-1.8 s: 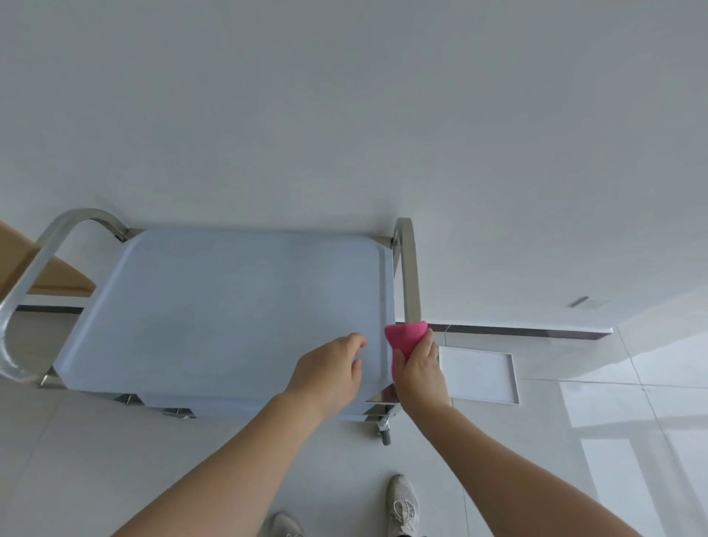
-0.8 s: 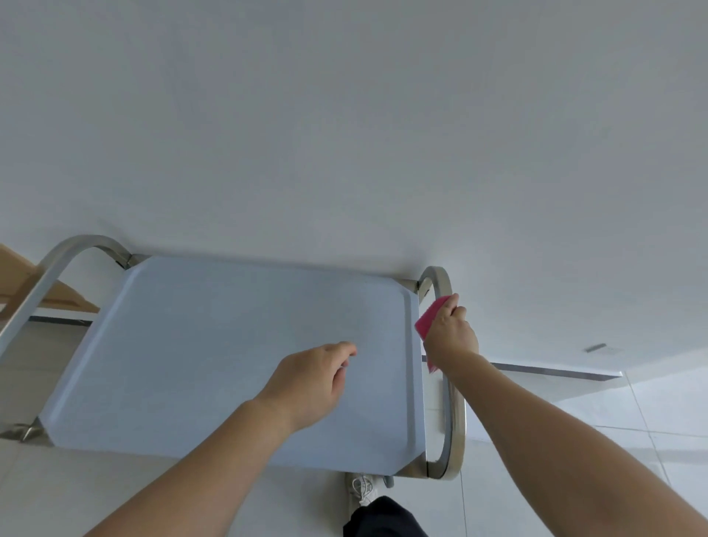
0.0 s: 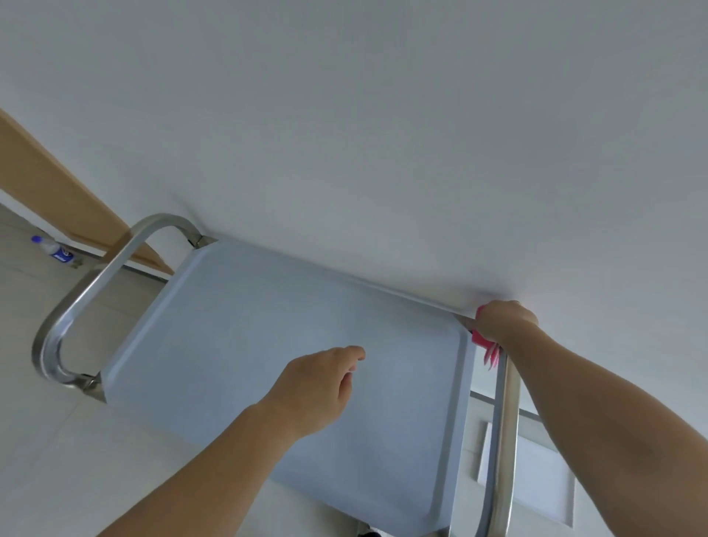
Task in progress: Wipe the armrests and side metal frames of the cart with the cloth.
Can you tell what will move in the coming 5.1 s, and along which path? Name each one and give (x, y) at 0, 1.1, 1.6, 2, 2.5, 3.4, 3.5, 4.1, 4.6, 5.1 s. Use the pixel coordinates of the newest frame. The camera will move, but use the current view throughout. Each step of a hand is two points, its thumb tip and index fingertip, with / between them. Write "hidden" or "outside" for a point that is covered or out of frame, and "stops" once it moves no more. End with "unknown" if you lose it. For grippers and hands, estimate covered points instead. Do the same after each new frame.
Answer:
pink cleaning cloth: (486, 340) (143, 359) outside outside (34, 340) (47, 315) (53, 306) (126, 238) (132, 230) (44, 275)
left hand: (349, 369)/(364, 348) (126, 337)/(142, 343) outside outside outside/(4, 311) outside outside (31, 271)/(52, 263) (23, 267)/(43, 259) outside
right hand: (489, 337)/(487, 341) (120, 360)/(140, 329) (10, 362)/(6, 363) (37, 324)/(22, 324) (89, 323)/(87, 320) (26, 338)/(51, 326) (32, 322)/(60, 316) (118, 225)/(138, 235) (136, 217)/(138, 230) (37, 279)/(51, 282)

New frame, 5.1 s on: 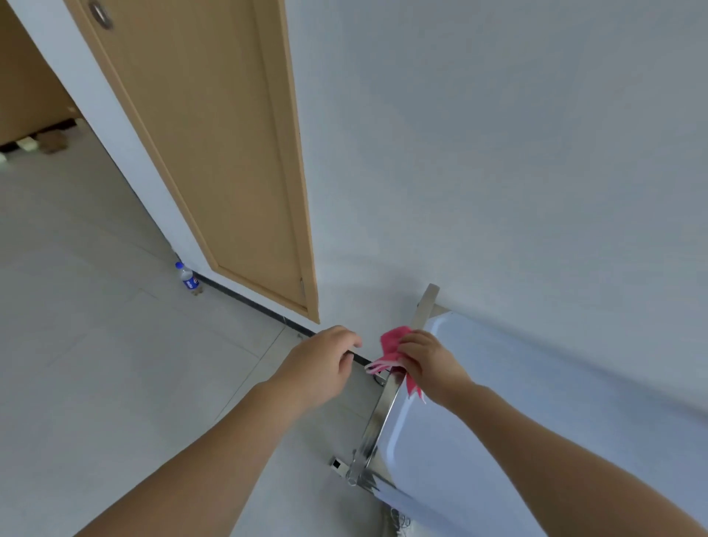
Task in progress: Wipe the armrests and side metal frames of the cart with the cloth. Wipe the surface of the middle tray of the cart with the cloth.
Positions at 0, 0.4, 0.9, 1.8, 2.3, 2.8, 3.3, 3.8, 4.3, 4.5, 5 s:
pink cleaning cloth: (395, 349) (389, 438) outside outside outside outside outside outside outside outside outside
left hand: (350, 350)/(361, 338) (396, 405)/(409, 407) outside outside outside outside outside outside outside outside outside
right hand: (396, 354)/(394, 355) (394, 470)/(388, 446) outside outside outside outside outside outside outside outside outside/(624, 515)

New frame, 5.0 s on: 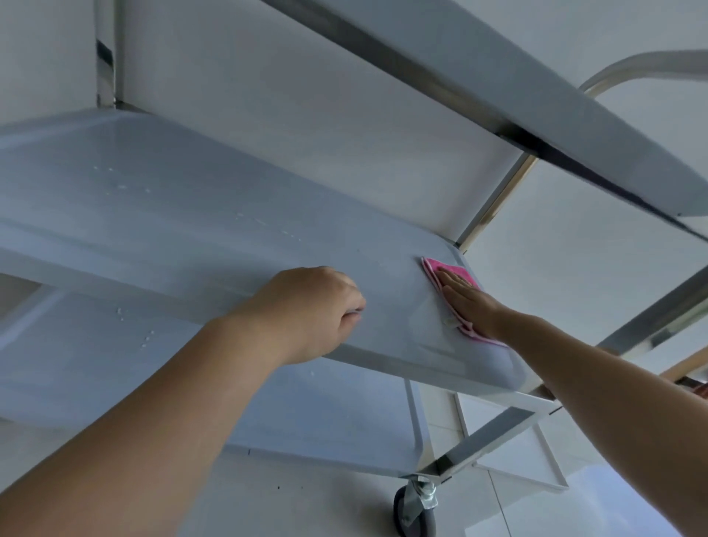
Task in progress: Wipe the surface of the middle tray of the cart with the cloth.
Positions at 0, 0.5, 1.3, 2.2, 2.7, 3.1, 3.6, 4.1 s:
pink cleaning cloth: (456, 295) (445, 257) (424, 280) (384, 316) (395, 254) (394, 235) (357, 243) (312, 304)
left hand: (356, 308)/(348, 314) (360, 308)/(337, 307) (350, 339)/(355, 298) (300, 334)/(305, 301) (256, 326)/(272, 289) (225, 319)/(243, 292) (229, 315)/(250, 285) (222, 329)/(228, 292)
right hand: (446, 288)/(439, 269) (433, 250)/(430, 239) (414, 275)/(406, 255) (375, 304)/(349, 273) (385, 247)/(375, 229) (384, 228)/(377, 216) (348, 242)/(340, 224) (292, 290)/(286, 260)

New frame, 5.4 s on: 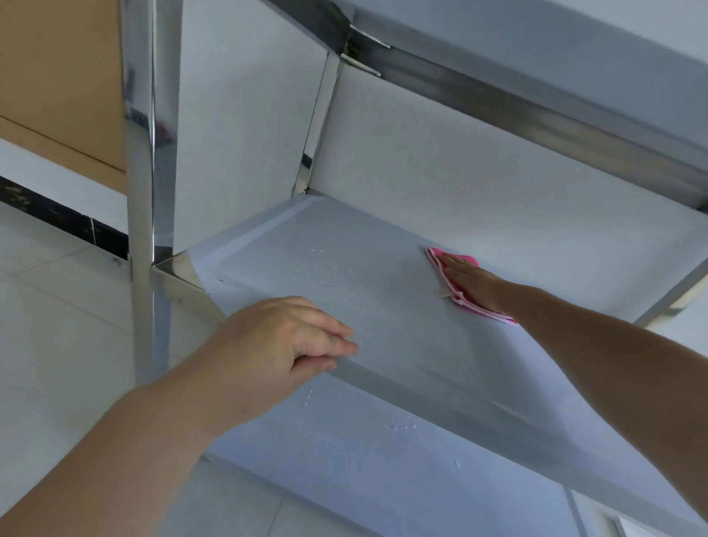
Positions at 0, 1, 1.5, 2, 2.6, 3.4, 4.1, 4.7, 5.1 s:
pink cleaning cloth: (465, 283) (386, 322) (350, 354) (360, 264) (334, 218) (260, 254) (220, 310) (254, 333) (226, 324)
left hand: (337, 359)/(360, 348) (332, 369)/(304, 328) (260, 324)/(252, 294) (235, 324)/(253, 299) (237, 317)/(254, 300) (234, 316)/(255, 298) (96, 385)/(134, 376) (158, 350)/(179, 338) (200, 345)/(187, 280)
right hand: (443, 282)/(431, 263) (375, 320)/(356, 281) (330, 346)/(298, 298) (343, 256)/(330, 237) (309, 205)/(306, 195) (238, 243)/(214, 221) (207, 326)/(162, 286) (275, 328)/(220, 280) (241, 300)/(240, 295)

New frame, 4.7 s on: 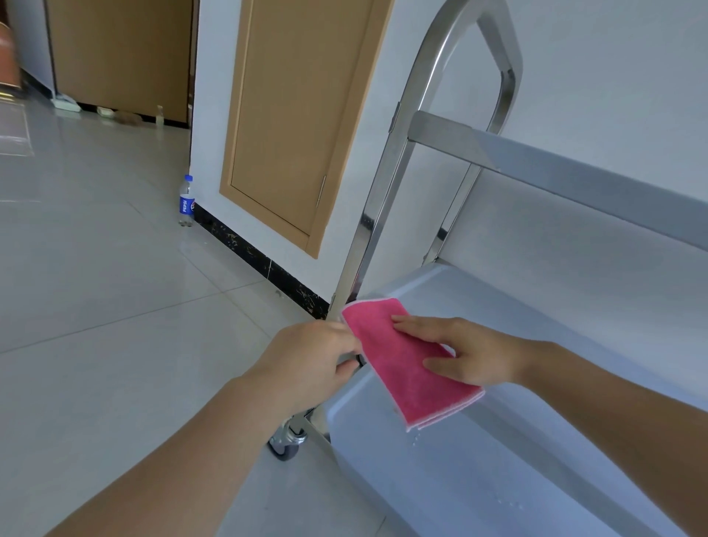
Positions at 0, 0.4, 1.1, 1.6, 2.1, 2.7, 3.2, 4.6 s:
pink cleaning cloth: (407, 361) (398, 349) (370, 205) (372, 188) (368, 188) (334, 289) (344, 315) (548, 466)
left hand: (357, 355)/(366, 352) (385, 358)/(380, 315) (321, 266)/(322, 239) (324, 281)/(333, 261) (315, 302)/(332, 285) (294, 341)/(312, 335) (301, 360)/(318, 357) outside
right hand: (422, 361)/(391, 319) (408, 335)/(407, 331) (395, 209)/(390, 185) (400, 191)/(391, 160) (384, 213)/(372, 175) (345, 300)/(337, 293) (360, 336)/(345, 315) (588, 524)/(539, 466)

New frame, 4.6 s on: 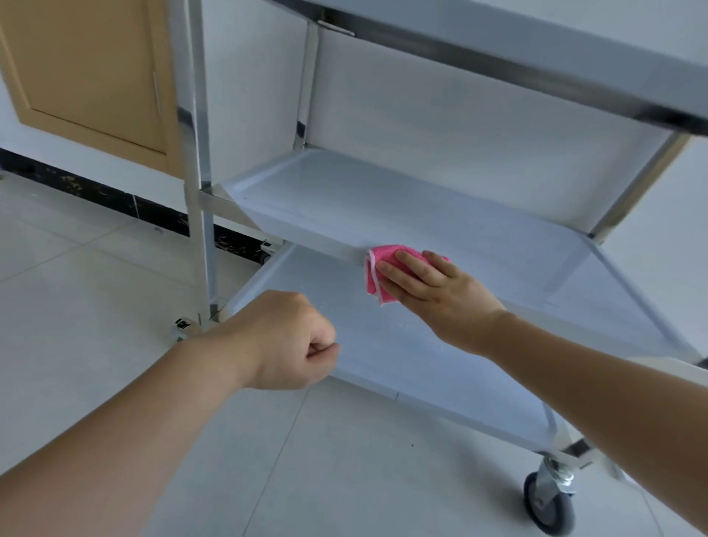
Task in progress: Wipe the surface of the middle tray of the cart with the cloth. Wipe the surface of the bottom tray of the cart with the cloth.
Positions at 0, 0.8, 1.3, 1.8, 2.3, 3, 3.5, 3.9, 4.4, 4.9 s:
pink cleaning cloth: (393, 271) (520, 316) (616, 349) outside outside outside (685, 316) (576, 329) (474, 376) (440, 416)
left hand: (329, 340)/(292, 337) (468, 364)/(430, 352) (533, 371)/(496, 356) (581, 373)/(538, 358) (609, 381)/(559, 364) (607, 386)/(555, 366) (617, 328)/(625, 298) (568, 342)/(591, 299) (462, 351)/(470, 358) (439, 383)/(445, 365)
right hand: (420, 298)/(388, 274) (552, 340)/(514, 318) (660, 376)/(611, 349) outside/(699, 345) outside outside outside/(676, 309) (598, 337)/(587, 306) (524, 367)/(493, 346) (484, 379)/(467, 366)

